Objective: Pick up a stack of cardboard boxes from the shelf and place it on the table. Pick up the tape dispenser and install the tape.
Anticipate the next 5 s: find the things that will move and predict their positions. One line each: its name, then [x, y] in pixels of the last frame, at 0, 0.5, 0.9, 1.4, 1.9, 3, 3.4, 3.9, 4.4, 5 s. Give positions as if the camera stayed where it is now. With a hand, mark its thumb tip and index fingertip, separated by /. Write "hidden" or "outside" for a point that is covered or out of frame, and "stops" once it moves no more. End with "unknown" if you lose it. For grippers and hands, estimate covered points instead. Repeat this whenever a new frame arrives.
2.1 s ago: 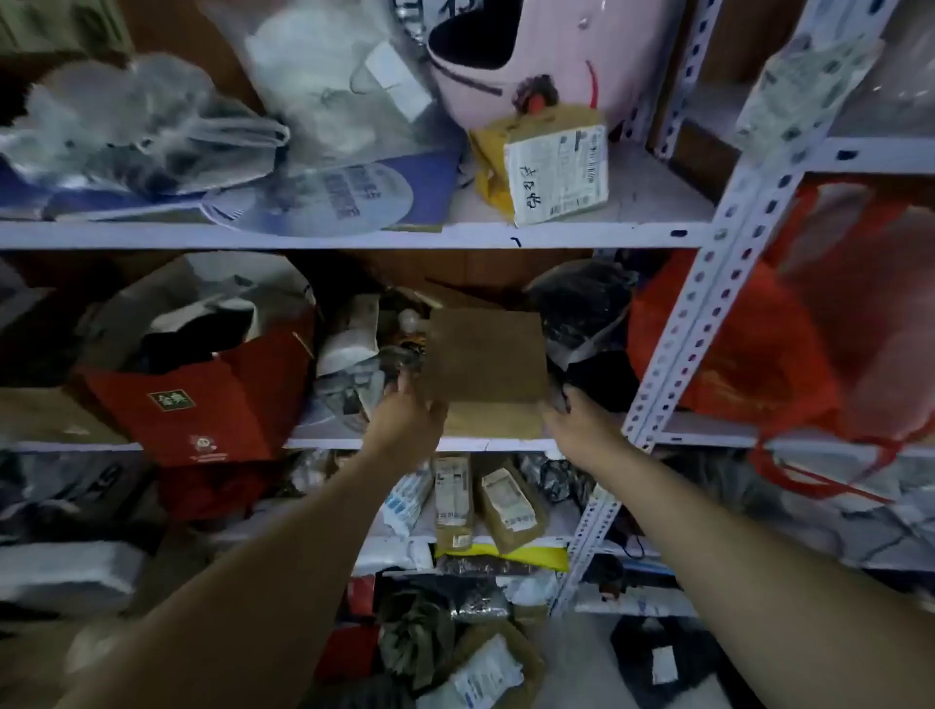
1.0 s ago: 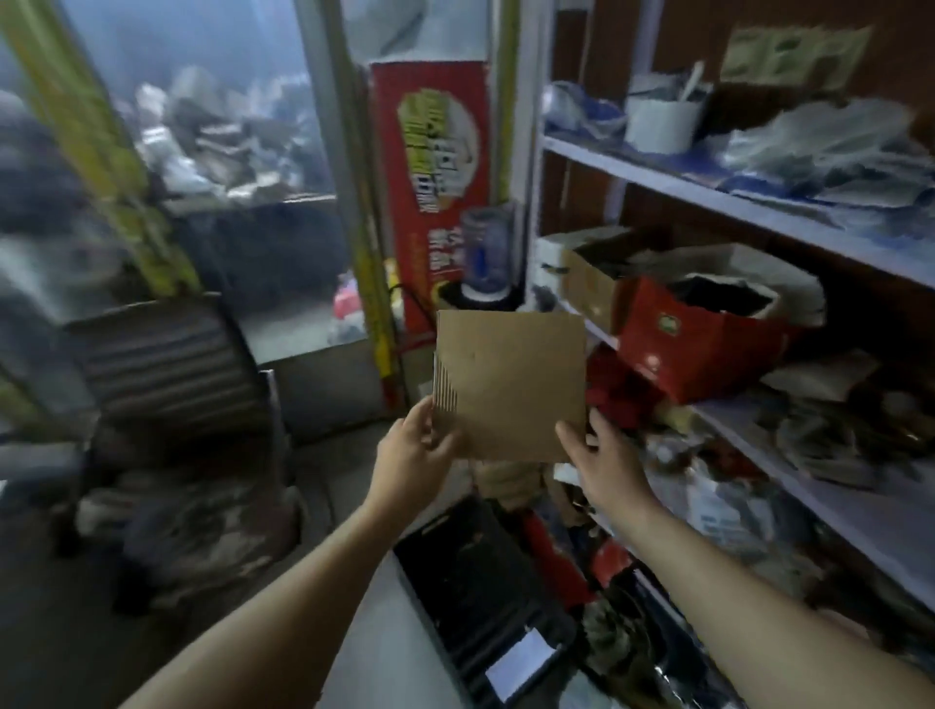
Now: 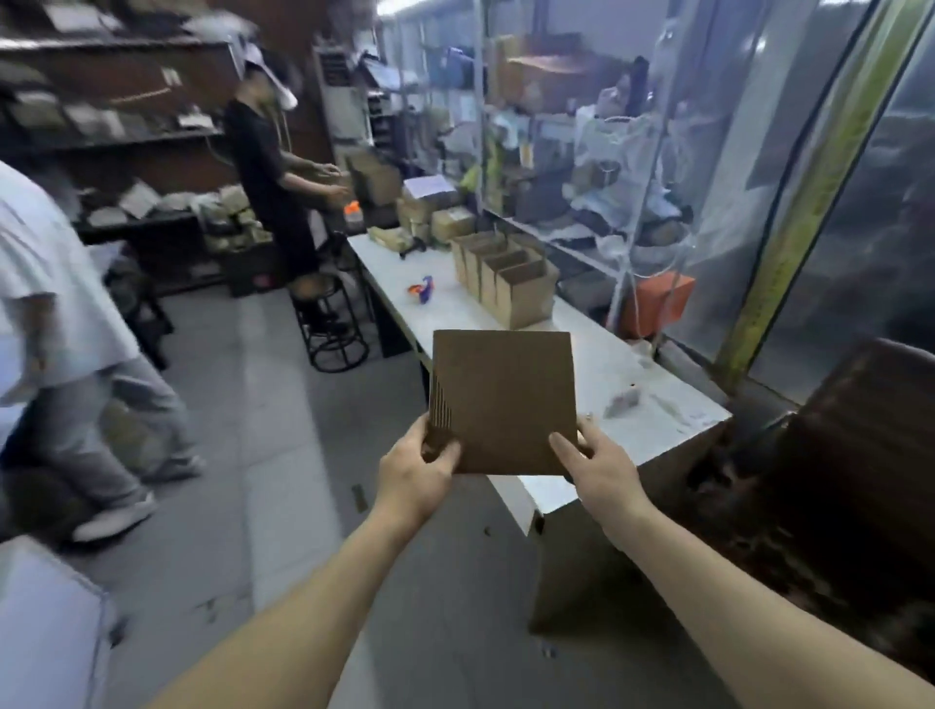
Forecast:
closed brown cardboard box: [503, 402] [374, 324] [421, 286] [505, 304] [525, 340] [517, 344] [513, 324] [515, 324] [515, 326] [512, 313]
left hand: [455, 441]/[445, 413] [334, 348]/[328, 336] [381, 294]/[381, 286] [467, 293]/[476, 289] [491, 319]/[500, 320] [494, 318]/[496, 329] [499, 305]/[506, 296] [501, 311]/[512, 296] [502, 315]/[512, 299] [500, 303]/[508, 291]
right hand: [553, 430]/[559, 410] [407, 343]/[407, 329] [438, 300]/[449, 295] [506, 317]/[514, 314] [516, 343]/[525, 348] [493, 328]/[531, 344] [506, 329]/[519, 336] [516, 319]/[517, 324] [523, 320]/[521, 321] [507, 310]/[506, 313]

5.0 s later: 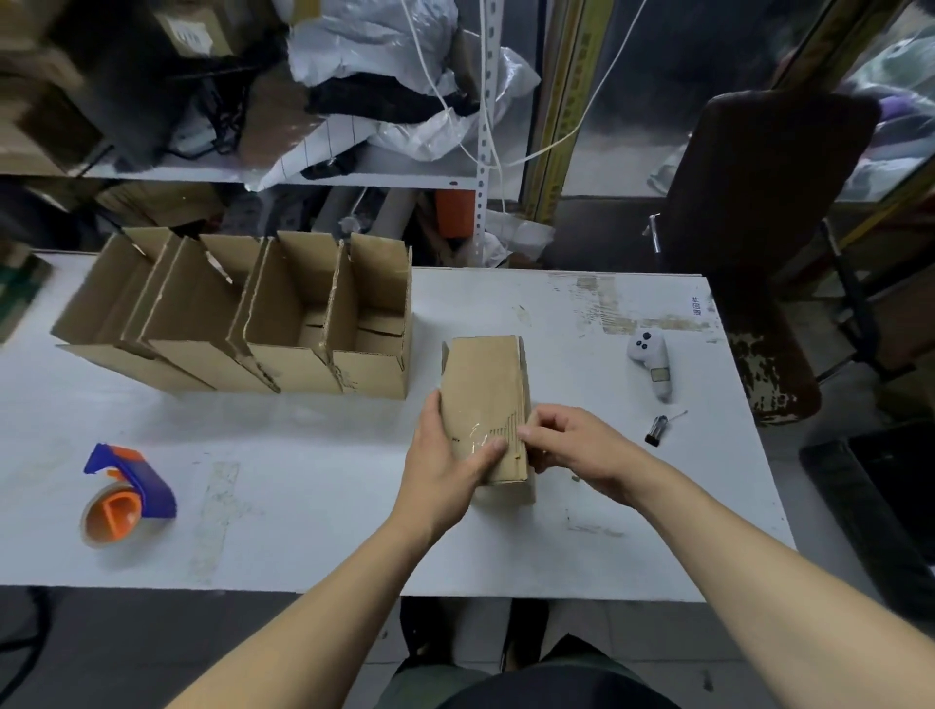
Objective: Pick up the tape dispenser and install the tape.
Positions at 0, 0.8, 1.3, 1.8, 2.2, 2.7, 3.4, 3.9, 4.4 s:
closed brown cardboard box: [485, 411] [490, 447] [462, 452] [507, 462] stops
orange and blue tape dispenser with clear tape roll: [127, 494] [127, 494] [127, 494] [127, 494] [108, 495] [223, 478] [517, 413] [578, 400] [579, 391]
left hand: [505, 440]/[462, 393] [439, 476]/[442, 457] [393, 468]/[391, 453] [148, 525]/[145, 512] [105, 516]/[85, 520] [168, 507]/[164, 511] [488, 453]/[476, 420] [529, 430]/[520, 369] [535, 415]/[516, 359]
right hand: [521, 434]/[531, 446] [508, 493]/[562, 438] [444, 464]/[440, 427] [192, 504]/[198, 477] [97, 507]/[134, 478] [212, 498]/[219, 458] [518, 440]/[498, 411] [542, 423]/[552, 388] [556, 418]/[560, 379]

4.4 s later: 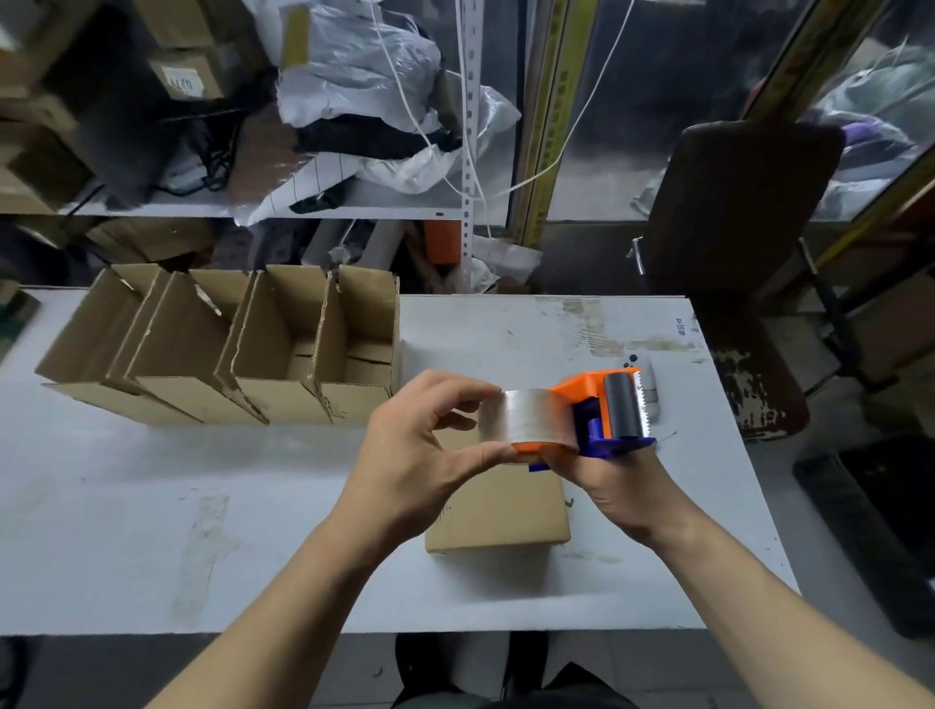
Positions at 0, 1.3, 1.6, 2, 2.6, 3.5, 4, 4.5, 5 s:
orange and blue tape dispenser with clear tape roll: [564, 420] [554, 412] [550, 410] [551, 413] [556, 414] [540, 409] [542, 407] [549, 408] [550, 406]
left hand: [518, 448]/[499, 391] [507, 443]/[496, 380] [499, 433]/[493, 383] [508, 430]/[481, 373] [503, 446]/[486, 388] [502, 432]/[476, 381] [478, 413]/[486, 406] [500, 431]/[481, 379] [503, 440]/[500, 438]
right hand: [541, 448]/[542, 410] [536, 446]/[542, 404] [537, 444]/[544, 406] [524, 443]/[534, 409] [522, 454]/[527, 405] [512, 438]/[518, 402] [507, 444]/[513, 408] [516, 443]/[516, 395] [525, 424]/[512, 406]

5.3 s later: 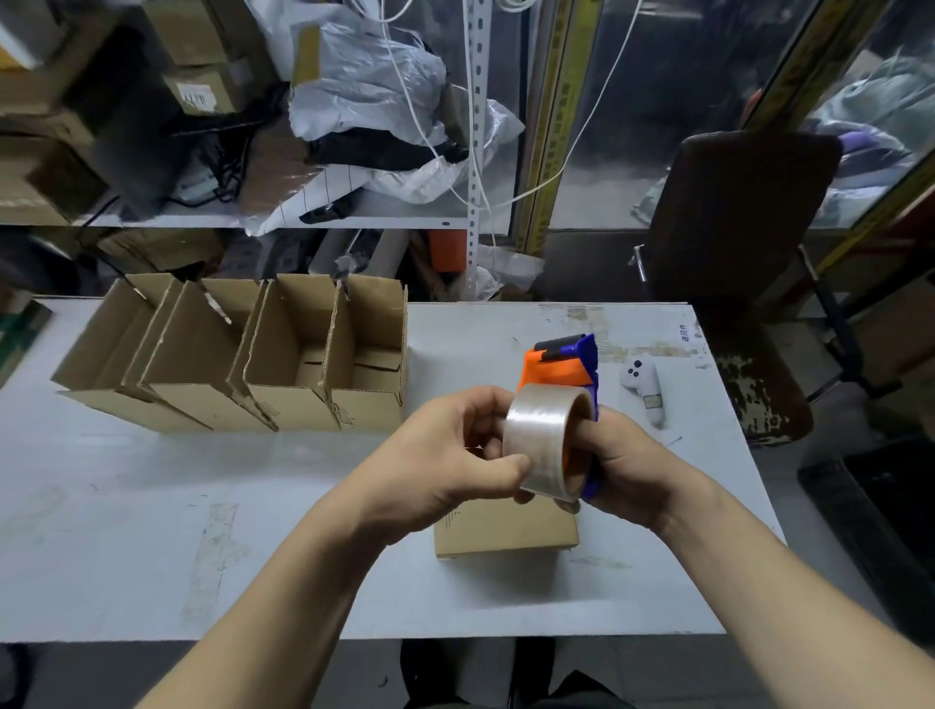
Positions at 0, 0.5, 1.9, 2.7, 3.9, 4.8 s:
orange and blue tape dispenser with clear tape roll: [554, 418] [559, 415] [537, 413] [542, 409] [533, 419] [529, 402]
left hand: [521, 472]/[532, 436] [526, 461]/[545, 397] [517, 466]/[519, 376] [518, 445]/[519, 374] [515, 449]/[530, 397] [508, 449]/[516, 368]
right hand: [535, 421]/[510, 425] [553, 429]/[545, 425] [534, 435]/[512, 432] [548, 439]/[524, 435] [538, 448]/[511, 442] [525, 421]/[504, 427]

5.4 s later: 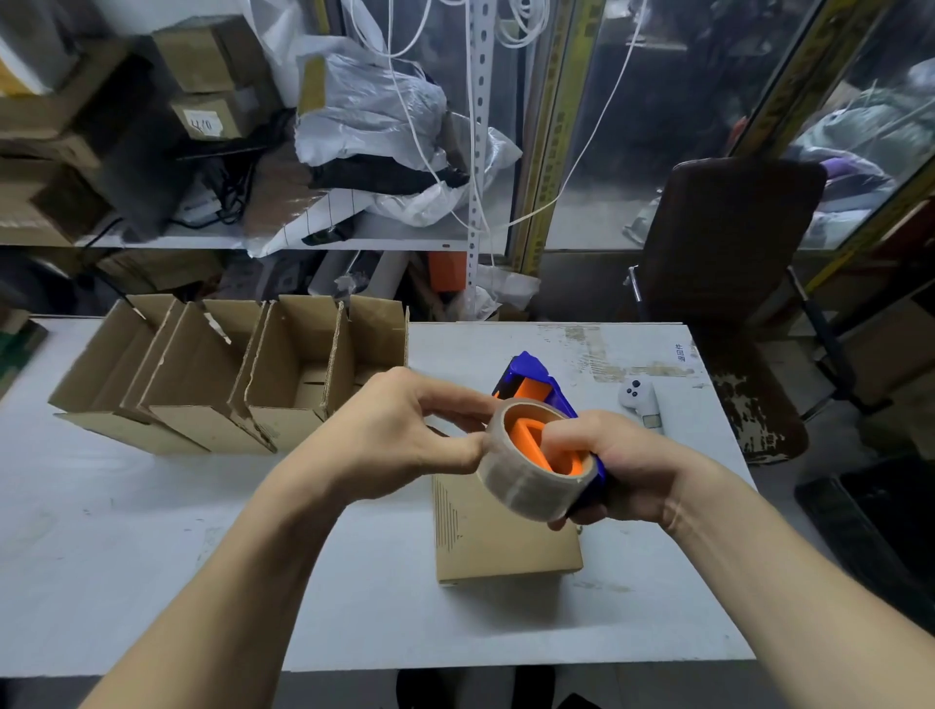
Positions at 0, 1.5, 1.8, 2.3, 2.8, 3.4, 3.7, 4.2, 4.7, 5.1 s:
orange and blue tape dispenser with clear tape roll: [539, 439] [531, 477] [505, 444] [501, 409] [505, 386] [498, 388] [507, 396] stops
left hand: [489, 447]/[508, 408] [476, 469]/[502, 396] [488, 444]/[466, 342] [531, 474]/[495, 360] [545, 463]/[481, 359] [549, 472]/[495, 368] [554, 486]/[497, 367] [529, 453]/[515, 380] [531, 478]/[497, 376] [526, 458]/[510, 390]
right hand: [540, 463]/[521, 464] [573, 414]/[523, 431] [526, 405]/[508, 422] [544, 401]/[511, 416] [553, 413]/[510, 397] [556, 405]/[512, 402] [563, 402]/[518, 403] [559, 395]/[529, 416] [553, 399]/[528, 420] [560, 404]/[520, 417]

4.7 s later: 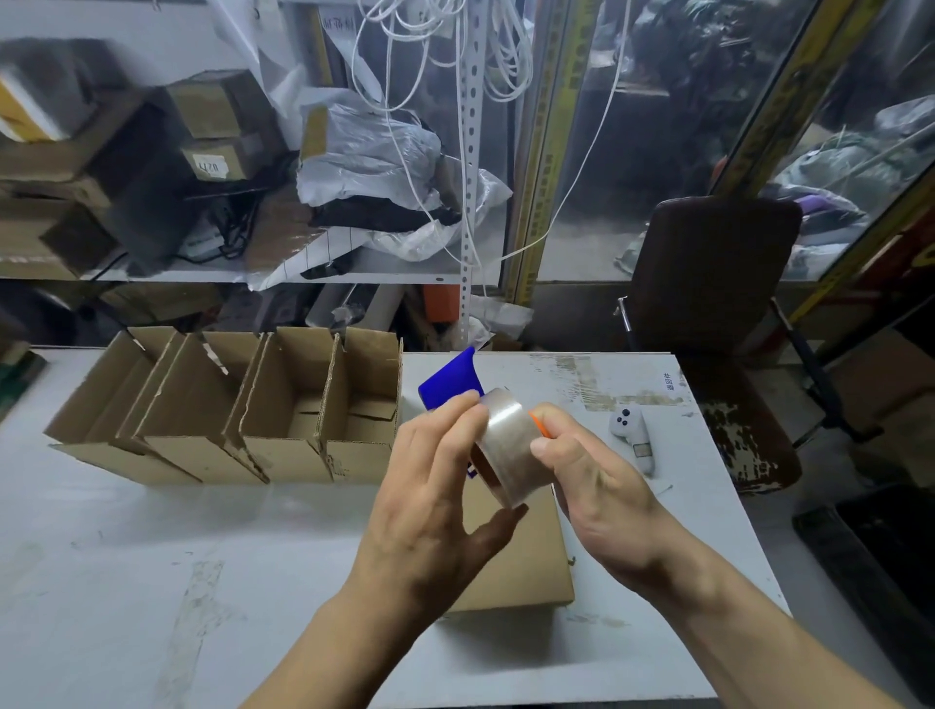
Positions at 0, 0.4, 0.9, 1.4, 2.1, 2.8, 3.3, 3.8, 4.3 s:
orange and blue tape dispenser with clear tape roll: [489, 428] [489, 429] [485, 434] [484, 437] [482, 436] [484, 435] [522, 464] [539, 433] [562, 429]
left hand: [516, 507]/[482, 407] [510, 487]/[494, 421] [514, 505]/[478, 420] [516, 506]/[475, 425] [517, 505]/[473, 420] [539, 498]/[465, 411] [481, 493]/[486, 442] [524, 456]/[498, 434] [494, 430]/[484, 414]
right hand: [534, 429]/[512, 450] [541, 434]/[504, 447] [545, 434]/[500, 435] [545, 437]/[506, 447] [533, 463]/[499, 453] [512, 493]/[493, 444] [548, 450]/[543, 377] [513, 468]/[478, 446] [547, 445]/[505, 416]

